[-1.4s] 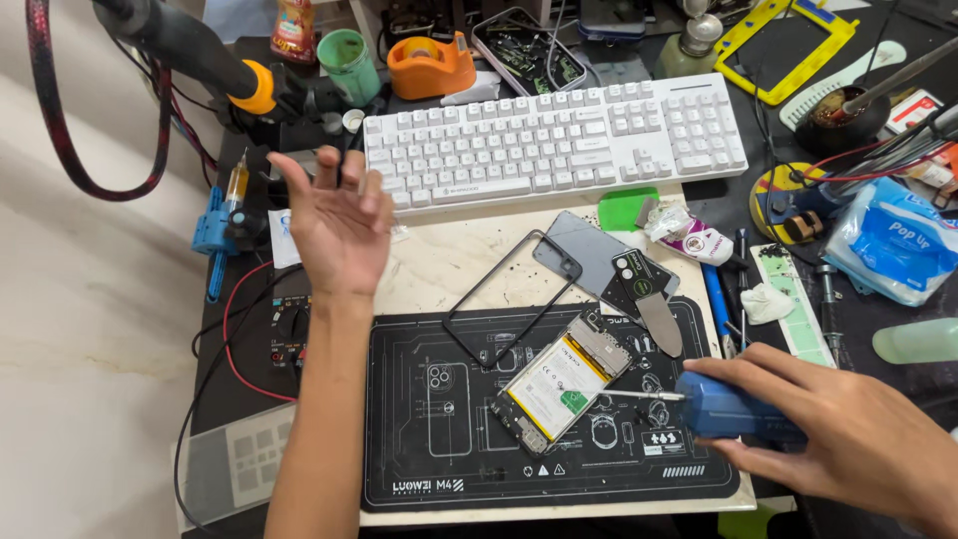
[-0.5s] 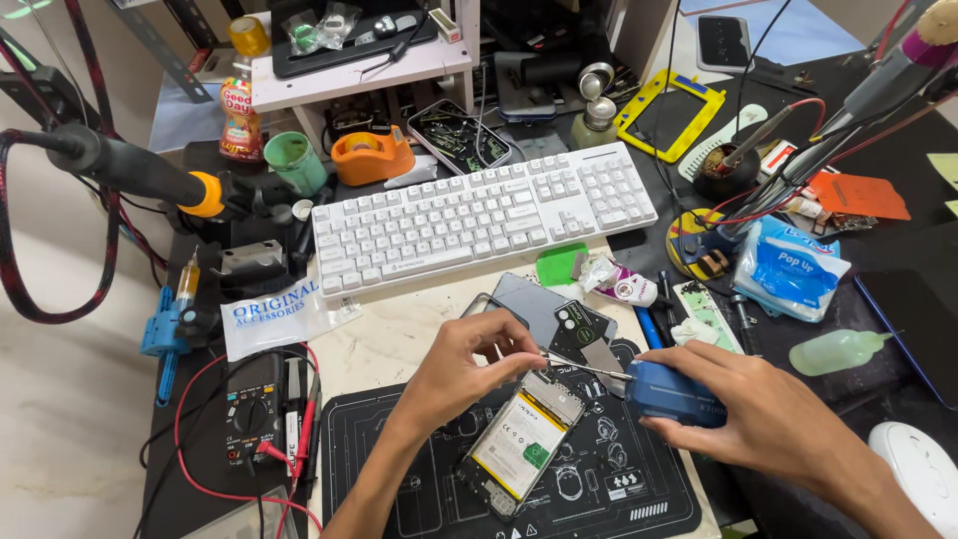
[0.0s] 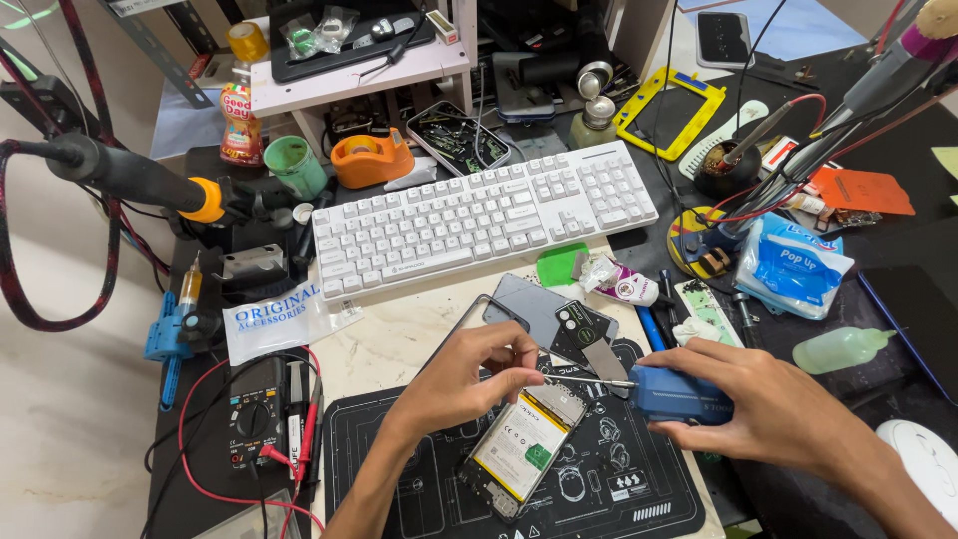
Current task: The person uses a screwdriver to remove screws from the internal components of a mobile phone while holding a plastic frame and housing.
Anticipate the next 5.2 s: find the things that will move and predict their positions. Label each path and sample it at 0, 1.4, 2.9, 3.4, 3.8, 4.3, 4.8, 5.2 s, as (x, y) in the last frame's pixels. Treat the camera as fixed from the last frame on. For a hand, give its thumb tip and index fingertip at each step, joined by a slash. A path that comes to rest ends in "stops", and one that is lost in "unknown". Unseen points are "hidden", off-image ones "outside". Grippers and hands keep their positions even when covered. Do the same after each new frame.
blue electric screwdriver tool: (678, 395) (722, 388) (675, 403) (672, 403) (696, 377) (690, 383) (691, 374) (717, 385)
left hand: (540, 379)/(525, 375) (439, 314)/(433, 309) (528, 379)/(519, 380) (514, 374)/(504, 377) (447, 312)/(441, 308) (431, 309)/(414, 310) (524, 373)/(483, 304) (514, 368)/(487, 302)
right hand: (663, 432)/(644, 360) (696, 423)/(682, 352) (654, 439)/(637, 363) (650, 440)/(636, 369) (665, 413)/(658, 344) (660, 418)/(651, 347) (662, 400)/(667, 349) (713, 336)/(664, 346)

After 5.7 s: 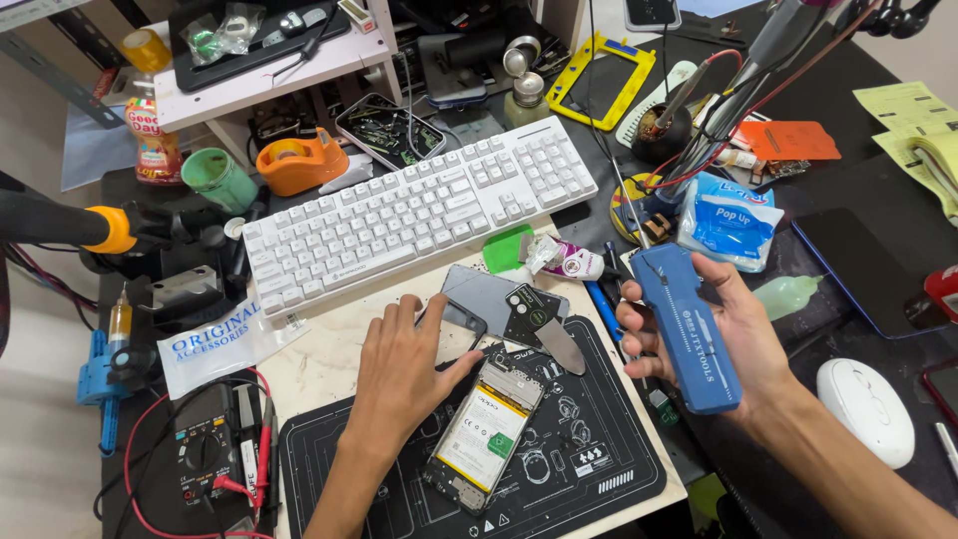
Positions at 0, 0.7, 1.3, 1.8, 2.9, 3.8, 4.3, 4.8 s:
blue electric screwdriver tool: (684, 329) (676, 323) (671, 326) (663, 331) (609, 329) (547, 339) (554, 331) (557, 331)
black plastic phone frame: (457, 329) (457, 329) (457, 329) (457, 329) (457, 329) (414, 347) (438, 343) (442, 342)
left hand: (477, 355)/(440, 300) (683, 422)/(672, 328) (666, 411)/(666, 353) (667, 425)/(655, 389) (368, 330)/(372, 309) (491, 362)/(473, 363) (464, 353)/(425, 313) (467, 363)/(429, 309)
right hand: (696, 252)/(633, 297) (714, 252)/(647, 284) (705, 258)/(640, 288) (696, 265)/(633, 294) (629, 258)/(577, 292) (561, 269)/(510, 302) (567, 261)/(515, 296) (529, 296)/(516, 300)

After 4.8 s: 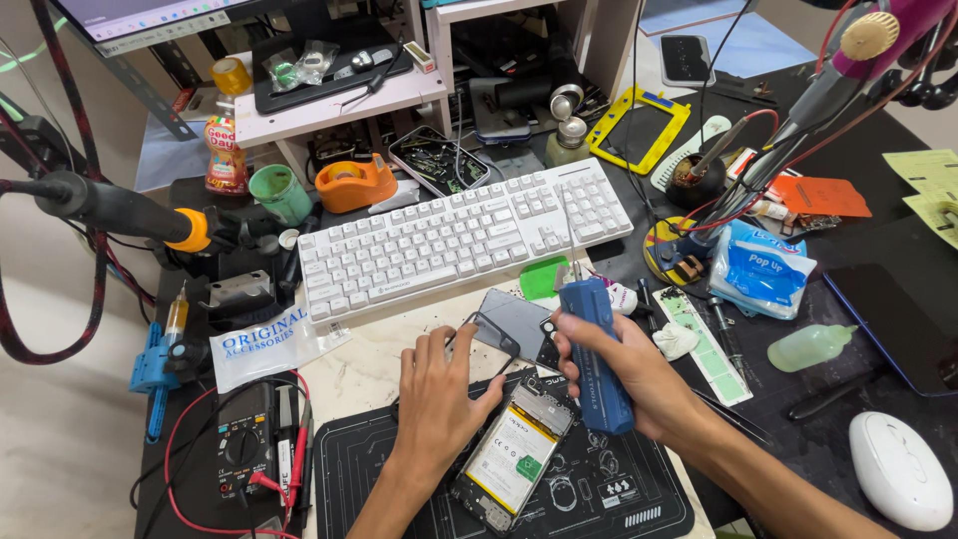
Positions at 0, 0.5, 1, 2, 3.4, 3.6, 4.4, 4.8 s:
blue electric screwdriver tool: (596, 356) (622, 359) (658, 375) (667, 380) (611, 426) (613, 423) (604, 415) (600, 421)
black plastic phone frame: (476, 359) (507, 378) (548, 368) (555, 373) (529, 369) (526, 366) (533, 390) (530, 390)
left hand: (501, 381)/(470, 326) (549, 412)/(550, 349) (571, 417)/(562, 344) (501, 411)/(518, 314) (454, 319)/(536, 325) (448, 319)/(533, 326) (476, 333)/(552, 350) (475, 333)/(547, 353)
right hand: (571, 320)/(556, 324) (589, 358)/(585, 324) (620, 371)/(620, 340) (638, 366)/(635, 339) (591, 453)/(594, 400) (592, 451)/(603, 382) (587, 441)/(613, 393) (582, 451)/(601, 395)

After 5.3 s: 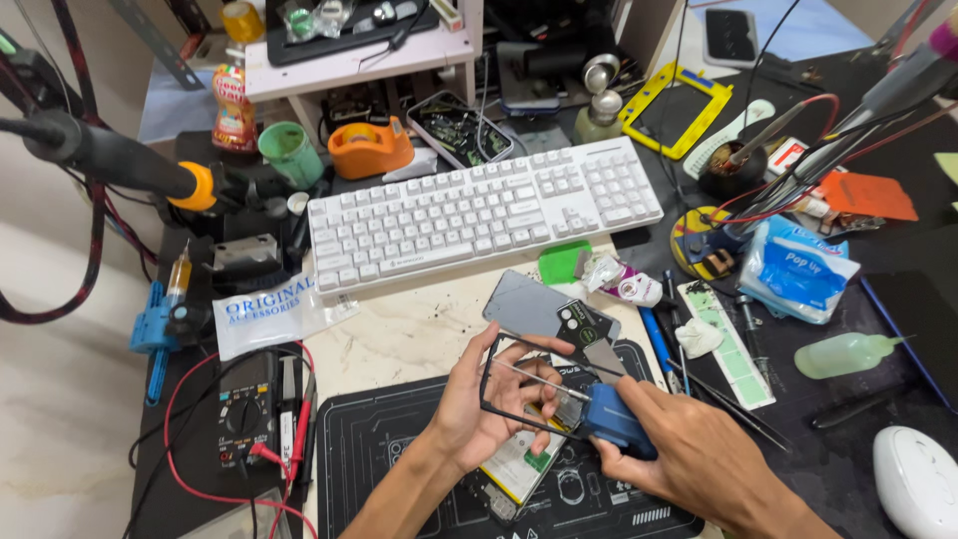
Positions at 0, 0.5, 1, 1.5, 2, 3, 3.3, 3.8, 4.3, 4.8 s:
left hand: (493, 322)/(568, 349) (489, 321)/(567, 348) (488, 321)/(567, 346) (489, 320)/(569, 346) (482, 319)/(563, 343) (483, 317)/(563, 340) (482, 316)/(562, 339) (479, 314)/(559, 338) (476, 313)/(556, 336) (482, 319)/(559, 343)

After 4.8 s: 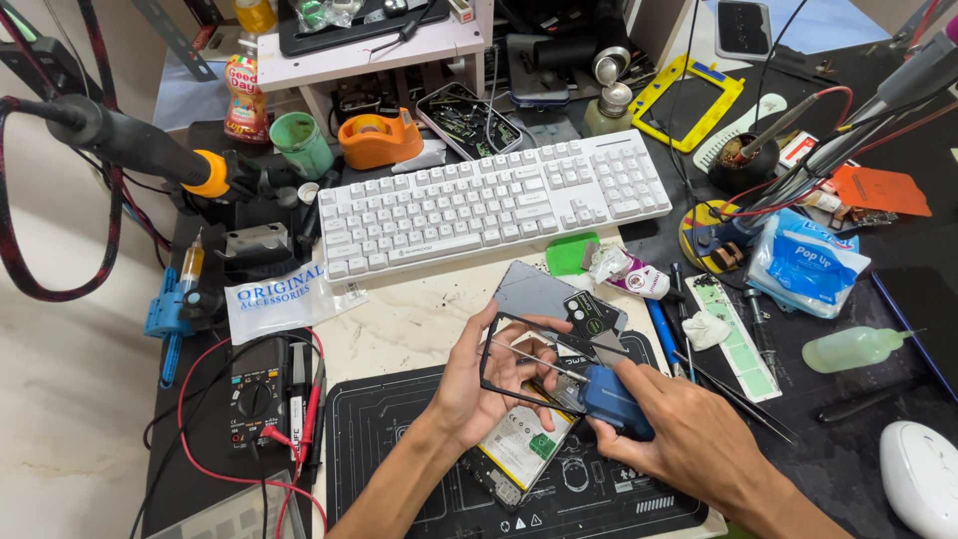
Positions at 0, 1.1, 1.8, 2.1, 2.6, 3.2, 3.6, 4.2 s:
blue electric screwdriver tool: (617, 401) (616, 406) (612, 417) (611, 418) (608, 423) (610, 415) (606, 424) (612, 423)
right hand: (595, 430)/(618, 375) (599, 433)/(617, 378) (593, 446)/(610, 385) (592, 449)/(608, 384) (592, 455)/(605, 385) (594, 447)/(611, 390) (590, 455)/(606, 387) (594, 455)/(610, 386)

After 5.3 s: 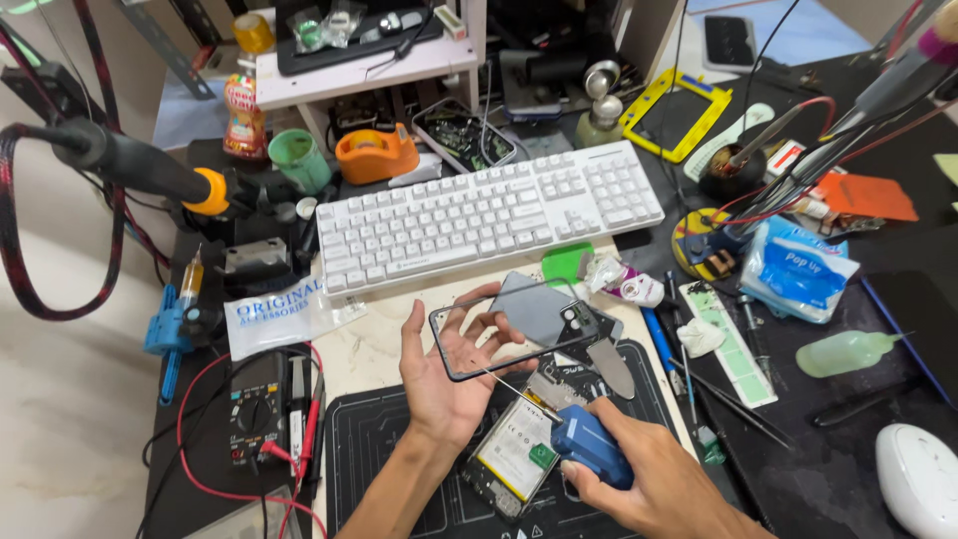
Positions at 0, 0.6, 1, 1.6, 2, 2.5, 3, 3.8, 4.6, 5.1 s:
blue electric screwdriver tool: (591, 446) (622, 418) (643, 408) (620, 404) (613, 413) (610, 423) (652, 406) (719, 385) (728, 384) (731, 385)
black plastic phone frame: (512, 329) (566, 311) (571, 317) (449, 312) (425, 310) (431, 312) (566, 363) (709, 333) stops
left hand: (423, 304)/(500, 290) (519, 339)/(535, 317) (563, 387)/(543, 297) (460, 325)/(501, 277) (397, 300)/(483, 270) (400, 304)/(483, 271) (577, 372)/(594, 333) (593, 342)/(596, 332) (575, 342)/(565, 336) (571, 342)/(562, 336)
right hand: (567, 469)/(579, 422) (604, 414)/(589, 384) (631, 400)/(606, 363) (601, 428)/(603, 381) (589, 445)/(605, 386) (592, 450)/(605, 396) (635, 392)/(606, 364) (686, 419)/(705, 371) (697, 417)/(709, 380) (702, 420)/(710, 382)

